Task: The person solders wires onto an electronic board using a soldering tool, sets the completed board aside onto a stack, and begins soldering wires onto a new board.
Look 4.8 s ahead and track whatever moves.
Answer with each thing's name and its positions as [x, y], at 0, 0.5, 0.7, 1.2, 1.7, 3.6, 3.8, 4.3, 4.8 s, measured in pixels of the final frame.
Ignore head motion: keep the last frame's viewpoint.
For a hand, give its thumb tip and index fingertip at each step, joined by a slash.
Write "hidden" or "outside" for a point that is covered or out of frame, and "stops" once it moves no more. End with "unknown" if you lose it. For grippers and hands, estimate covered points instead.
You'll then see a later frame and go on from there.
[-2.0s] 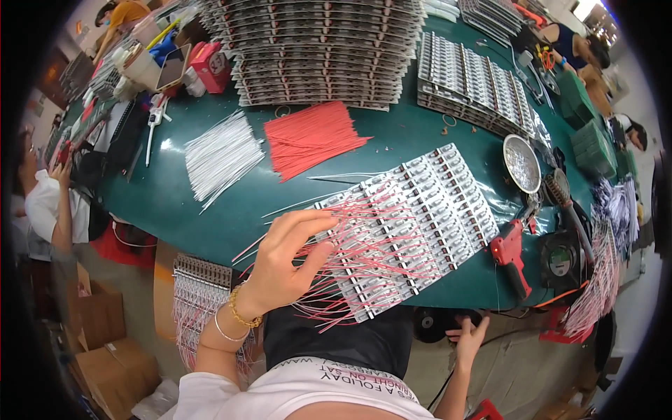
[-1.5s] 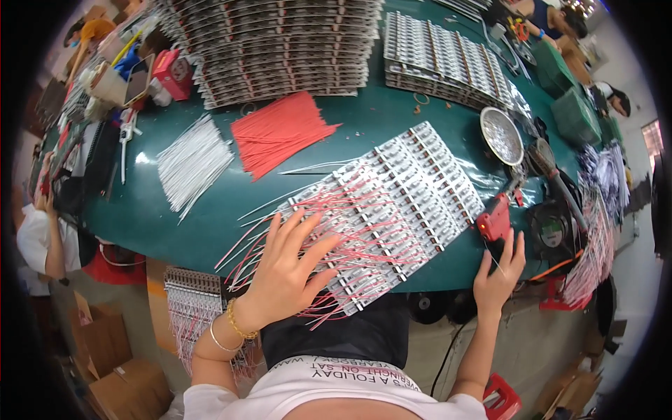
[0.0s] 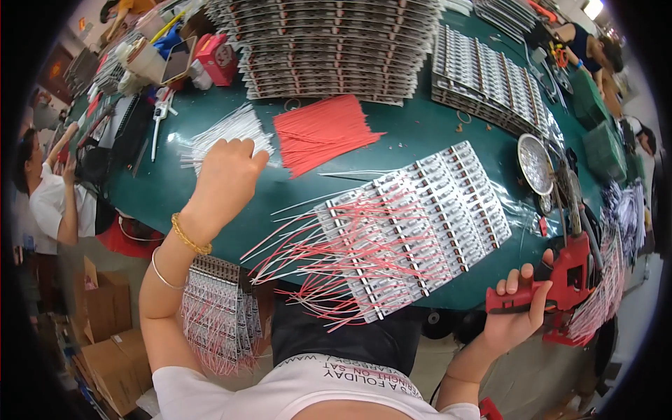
red soldering gun: [573, 262] [553, 269] [548, 289] [501, 273] [489, 243] [573, 251] [569, 234] [512, 261] [483, 253]
small bunch of white wires: [226, 150] [275, 182] [347, 205] [381, 194] [371, 189] [371, 183] [359, 182] [367, 184] [386, 186]
left hand: [255, 167]/[254, 168] [285, 188]/[285, 188] [372, 204]/[371, 205] [402, 193]/[392, 192] [406, 192]/[395, 193] [424, 197]/[416, 195] [423, 204]/[410, 195] [400, 185]/[394, 183] [403, 193]/[388, 190]
right hand: [548, 281]/[546, 249] [511, 294]/[514, 259] [507, 311]/[512, 277] [465, 311]/[464, 304] [487, 301]/[471, 275] [554, 264]/[555, 263] [552, 249]/[542, 259] [505, 316]/[489, 276] [478, 305]/[469, 280]

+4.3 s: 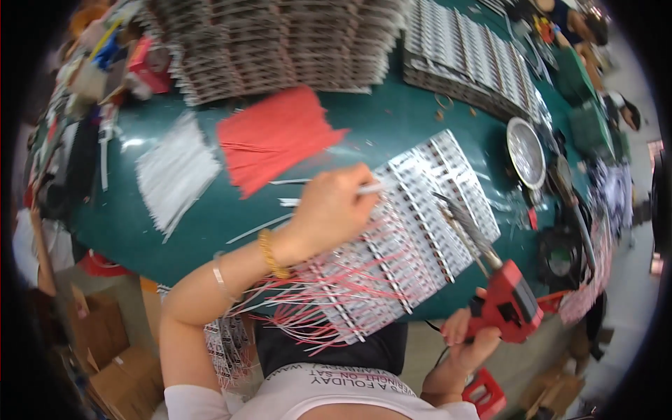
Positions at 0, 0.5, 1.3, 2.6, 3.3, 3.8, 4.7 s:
red soldering gun: [507, 286] [476, 279] [474, 283] [480, 291] [468, 284] [473, 287] [577, 293]
small bunch of white wires: [336, 194] [359, 196] [352, 200] [360, 208] stops
left hand: [376, 193]/[368, 190] [379, 202]/[361, 200] [374, 205]/[365, 197] [380, 214]/[367, 209] [379, 213]/[372, 211] [378, 213]/[371, 210] [374, 213]/[367, 206]
right hand: [497, 335]/[480, 285] [469, 325]/[457, 289] [453, 327]/[455, 302] [468, 337]/[461, 292] [448, 329]/[450, 301] [453, 333]/[456, 295] [546, 302]/[545, 276]

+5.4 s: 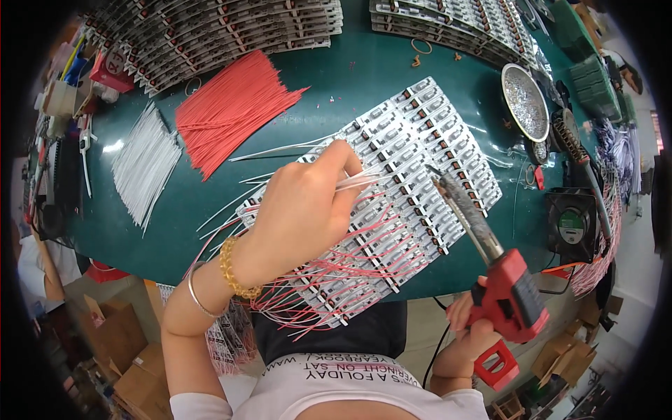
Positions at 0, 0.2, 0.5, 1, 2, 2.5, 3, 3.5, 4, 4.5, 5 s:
red soldering gun: [508, 277] [491, 274] [476, 264] [464, 270] [467, 265] [461, 265] [463, 265] [473, 273] [483, 280] [470, 273] [477, 279]
small bunch of white wires: [331, 188] [330, 184] [333, 186] [334, 188] [332, 187] [331, 188] [331, 188] [331, 187] [338, 192] [341, 197] [343, 197]
right hand: [487, 331]/[484, 270] [468, 331]/[468, 272] [462, 320]/[452, 268] [430, 306]/[438, 287] [443, 317]/[442, 275] [435, 313]/[447, 270] [441, 314]/[445, 273] [450, 323]/[453, 272] [461, 331]/[460, 276] [451, 325]/[450, 281] [454, 330]/[455, 284]

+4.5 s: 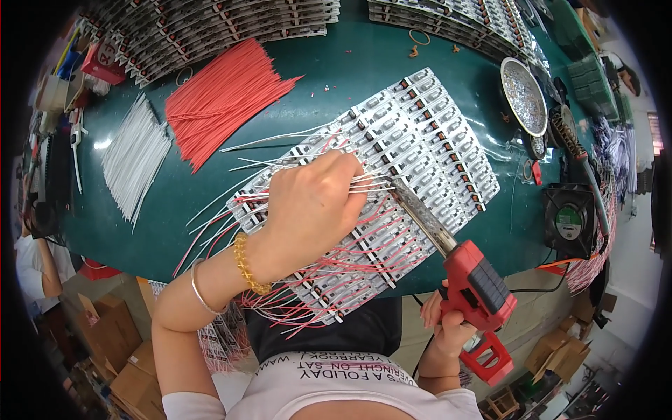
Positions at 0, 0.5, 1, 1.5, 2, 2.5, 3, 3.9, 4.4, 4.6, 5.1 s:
red soldering gun: [468, 268] [475, 274] [483, 283] [473, 279] [478, 283] [483, 291] [472, 290] [465, 287] [470, 291] [466, 290] [485, 298]
small bunch of white wires: [336, 189] [338, 188] [339, 190] [338, 193] [340, 194] [341, 190] [349, 206] [348, 207] [348, 206] [349, 205] [340, 209]
left hand: [357, 185]/[348, 181] [356, 193]/[349, 183] [359, 195]/[352, 185] [370, 194]/[361, 189] [368, 196]/[361, 192] [363, 192]/[355, 189] [372, 203]/[364, 201] [374, 204]/[365, 199] [374, 204]/[365, 199] [373, 203]/[364, 199] [367, 198]/[367, 196]
right hand: [449, 321]/[447, 276] [453, 326]/[452, 279] [462, 334]/[459, 281] [457, 332]/[451, 283] [450, 335]/[455, 291] [459, 343]/[460, 289] [455, 341]/[451, 293] [428, 321]/[438, 297] [444, 340]/[450, 289] [434, 335]/[440, 299] [462, 346]/[462, 289]

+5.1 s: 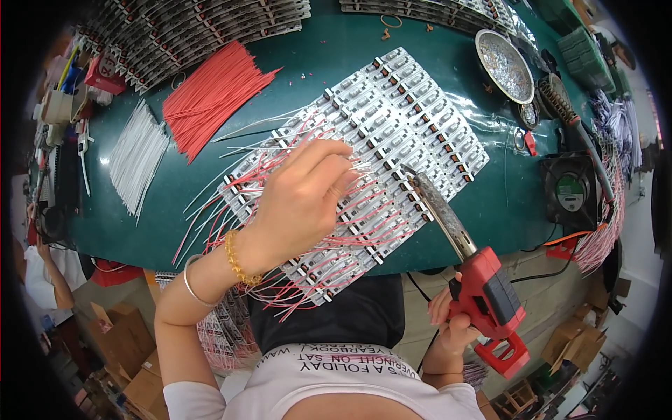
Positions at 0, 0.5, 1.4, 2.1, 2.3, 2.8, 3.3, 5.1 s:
red soldering gun: [483, 275] [486, 282] [478, 289] [476, 292] [473, 292] [482, 297] [489, 301] [485, 305]
small bunch of white wires: [320, 185] [326, 203] [334, 203] [341, 211] [342, 212] [342, 213] [346, 225] [347, 221]
left hand: [346, 174]/[345, 170] [362, 194]/[353, 195] [362, 192]/[358, 195] [373, 203]/[370, 200] [373, 202]/[370, 199] [375, 203]/[372, 200] [381, 213]/[374, 213] [381, 208]/[375, 210]
right hand: [460, 327]/[460, 268] [465, 334]/[460, 271] [448, 340]/[455, 287] [459, 339]/[448, 296] [447, 338]/[448, 298] [460, 343]/[458, 288] [471, 349]/[460, 288] [468, 350]/[458, 292]

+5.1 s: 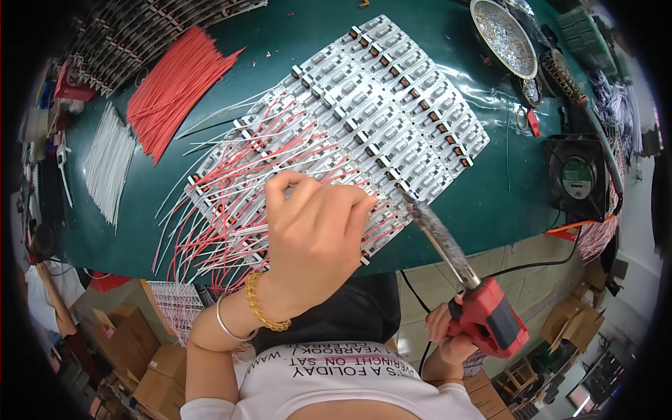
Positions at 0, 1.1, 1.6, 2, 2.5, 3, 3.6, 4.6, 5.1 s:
red soldering gun: [484, 302] [472, 301] [473, 300] [469, 297] [474, 301] [489, 301] [483, 308] [479, 304] [483, 312]
small bunch of white wires: [326, 218] [333, 215] [333, 216] [335, 216] [333, 216] [333, 216] [339, 229] [339, 225] [349, 231]
left hand: [364, 202]/[357, 205] [366, 203]/[360, 212] [364, 203]/[361, 210] [365, 203]/[361, 211] [364, 202]/[360, 210] [363, 213]/[365, 210] [377, 216]/[369, 220] [372, 214]/[371, 216] [382, 227]/[381, 219]
right hand: [466, 352]/[455, 287] [442, 339]/[433, 326] [433, 330]/[433, 314] [435, 332]/[432, 308] [451, 345]/[449, 289] [468, 353]/[458, 283] [466, 358]/[456, 292] [458, 355]/[451, 294] [464, 362]/[454, 298]

